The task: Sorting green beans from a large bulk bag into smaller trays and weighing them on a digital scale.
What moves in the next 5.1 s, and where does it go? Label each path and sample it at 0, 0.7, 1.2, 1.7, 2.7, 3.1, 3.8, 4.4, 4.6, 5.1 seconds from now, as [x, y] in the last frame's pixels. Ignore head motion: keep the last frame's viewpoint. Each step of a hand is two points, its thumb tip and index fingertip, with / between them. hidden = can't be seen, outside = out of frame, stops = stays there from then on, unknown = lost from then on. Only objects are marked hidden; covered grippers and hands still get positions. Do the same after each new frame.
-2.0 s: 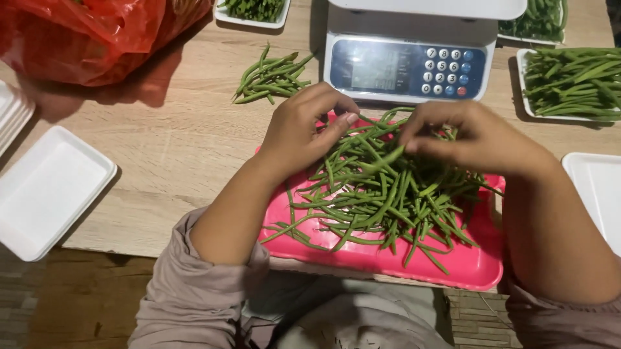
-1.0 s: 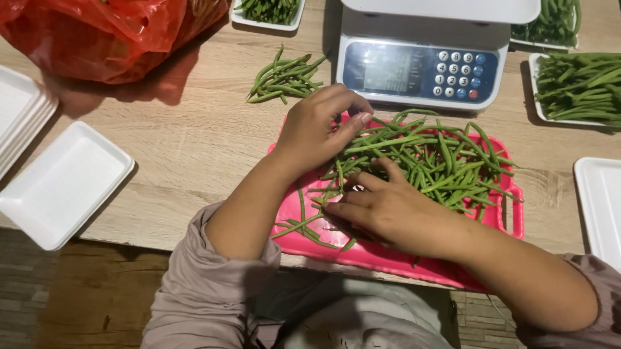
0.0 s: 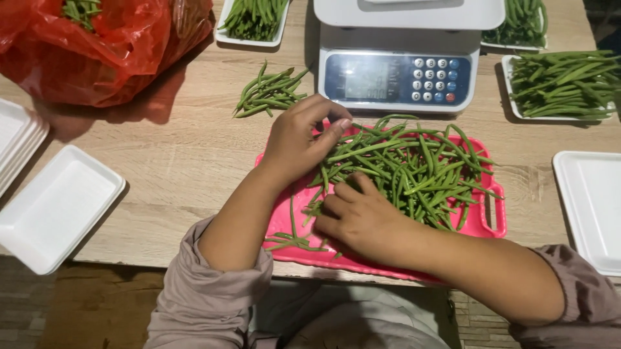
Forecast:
pile of green beans: [408, 173] [410, 174] [411, 173] [423, 173] [426, 184] stops
long green bean: hidden hidden hidden hidden [417, 109] [459, 87] [452, 93] [449, 93] stops
green bean: hidden [315, 153] [316, 153] [309, 140] hidden hidden hidden hidden hidden hidden
left hand: [347, 121]/[349, 118] [318, 89]/[322, 86] [321, 90]/[325, 87] [290, 75]/[295, 74] [354, 148]/[351, 149] [350, 158]/[344, 160] [349, 155]/[342, 157] [343, 154]/[343, 158] [341, 165]/[336, 171] [352, 170]/[342, 163]
right hand: [324, 236]/[323, 222] [320, 229]/[323, 217] [317, 220]/[323, 216] [339, 193]/[342, 183] [414, 126]/[404, 118] [454, 103]/[441, 94] [449, 106]/[432, 94] stops

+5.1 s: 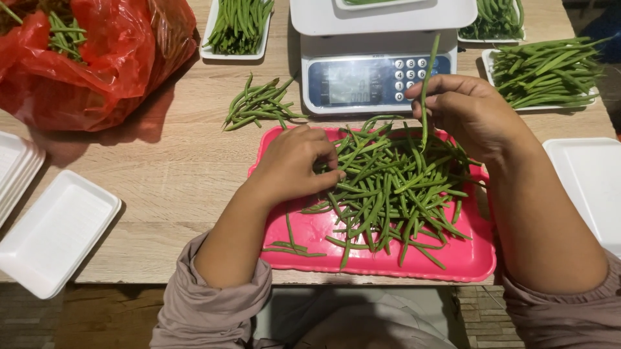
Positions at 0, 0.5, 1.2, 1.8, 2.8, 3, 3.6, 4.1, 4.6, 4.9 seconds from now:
long green bean: [425, 91] [425, 92] [423, 93] [421, 93] [427, 76] [427, 77] [427, 79] [415, 92] stops
short green bean: hidden [343, 116] [316, 102] hidden hidden hidden hidden hidden hidden hidden
curved green bean: hidden hidden hidden [295, 141] [297, 142] [297, 143] [317, 146] [299, 108] [294, 107] [293, 106]
left hand: [340, 175]/[329, 169] [330, 132]/[331, 137] [301, 115]/[306, 113] [255, 115]/[258, 111] [288, 152]/[285, 158] [288, 157]/[285, 160] [312, 145]/[307, 149] [297, 113]/[294, 117] [294, 110]/[290, 109] [293, 109]/[286, 112]
right hand: [427, 104]/[412, 97] [425, 105]/[410, 96] [424, 105]/[413, 99] [422, 106]/[411, 97] [429, 93]/[421, 85] [431, 92]/[423, 84] [436, 89]/[424, 86] [422, 95]/[411, 92] stops

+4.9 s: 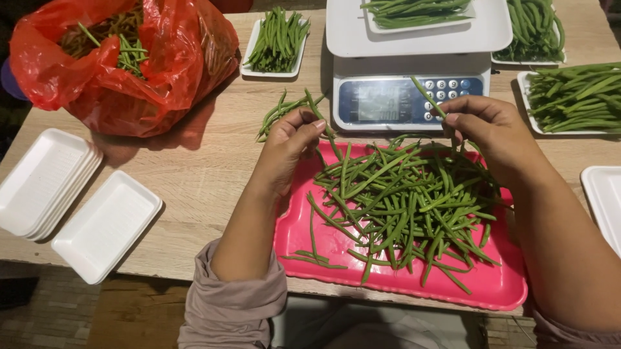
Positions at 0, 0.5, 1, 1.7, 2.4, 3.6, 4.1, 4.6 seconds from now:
pile of green beans: [408, 202] [408, 202] [408, 202] [408, 202] [408, 202] [398, 206] [394, 211] [395, 211]
long green bean: [441, 113] [436, 117] [436, 118] [426, 129] hidden hidden hidden hidden
curved green bean: [323, 122] [345, 159] hidden hidden hidden hidden hidden hidden
long green bean: hidden [371, 177] [370, 179] [347, 124] [343, 119] [346, 119] stops
left hand: [323, 126]/[316, 128] [343, 163]/[341, 154] [364, 176]/[351, 174] [343, 138]/[345, 139] [339, 135]/[341, 127] [344, 138]/[347, 131] [351, 140]/[352, 131] [344, 138]/[345, 129]
right hand: [448, 120]/[441, 113] [444, 122]/[435, 117] [444, 124]/[434, 118] [436, 132]/[423, 127] [413, 154]/[392, 131] [430, 152]/[405, 146] [388, 218]/[375, 179] [381, 225]/[376, 175]

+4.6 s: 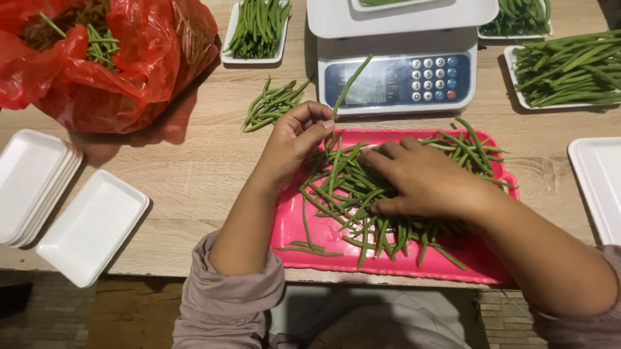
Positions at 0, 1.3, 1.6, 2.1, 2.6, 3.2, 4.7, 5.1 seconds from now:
pile of green beans: [388, 196] [380, 211] [376, 201] [383, 199] stops
long green bean: [339, 104] [341, 111] [350, 116] [346, 113] [336, 105] [337, 104] hidden hidden
handful of green beans: hidden hidden [414, 186] [407, 172] [435, 132] [354, 174] hidden hidden
green bean: hidden hidden hidden hidden hidden hidden [431, 132] [417, 132]
left hand: [333, 123]/[334, 115] [332, 132]/[331, 125] [338, 137]/[337, 131] [336, 135]/[333, 131] [326, 126]/[325, 121] [326, 126]/[328, 115] [352, 131]/[355, 129] [355, 164]/[351, 159]
right hand: [375, 211]/[368, 160] [391, 182]/[372, 168] [415, 229]/[386, 167] [430, 187]/[418, 168] [445, 153]/[433, 116] [377, 185]/[349, 154] [435, 131]/[434, 136] [426, 135]/[420, 141]

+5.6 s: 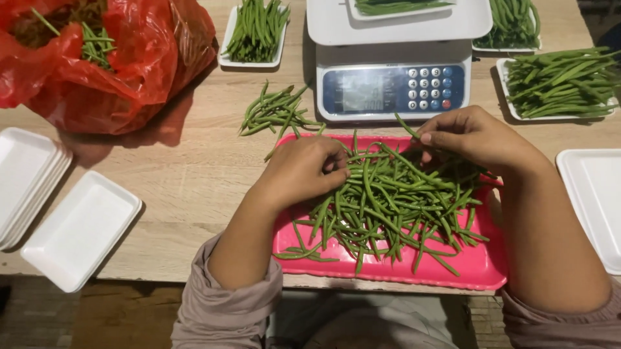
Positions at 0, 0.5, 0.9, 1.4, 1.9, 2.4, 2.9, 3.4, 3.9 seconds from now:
thick green bean: hidden [349, 155] [364, 146] hidden hidden hidden hidden hidden hidden
thin curved green bean: hidden hidden hidden hidden hidden hidden hidden [361, 142] [353, 118]
bent green bean: hidden hidden hidden hidden hidden hidden [369, 162] [390, 145] [405, 150]
left hand: [341, 173]/[339, 173] [341, 138]/[339, 130] [345, 132]/[340, 121] [329, 146]/[337, 131] [327, 148]/[335, 137] [323, 142]/[327, 131] [321, 152]/[327, 146] [362, 157]/[361, 129] [336, 127]/[337, 123]
right hand: [422, 139]/[420, 152] [414, 143]/[412, 141] [388, 157]/[378, 158] [392, 163]/[374, 157] [395, 168]/[394, 176] [371, 183]/[372, 177] [377, 174]/[378, 167] [392, 153]/[383, 145] [408, 138]/[390, 116]

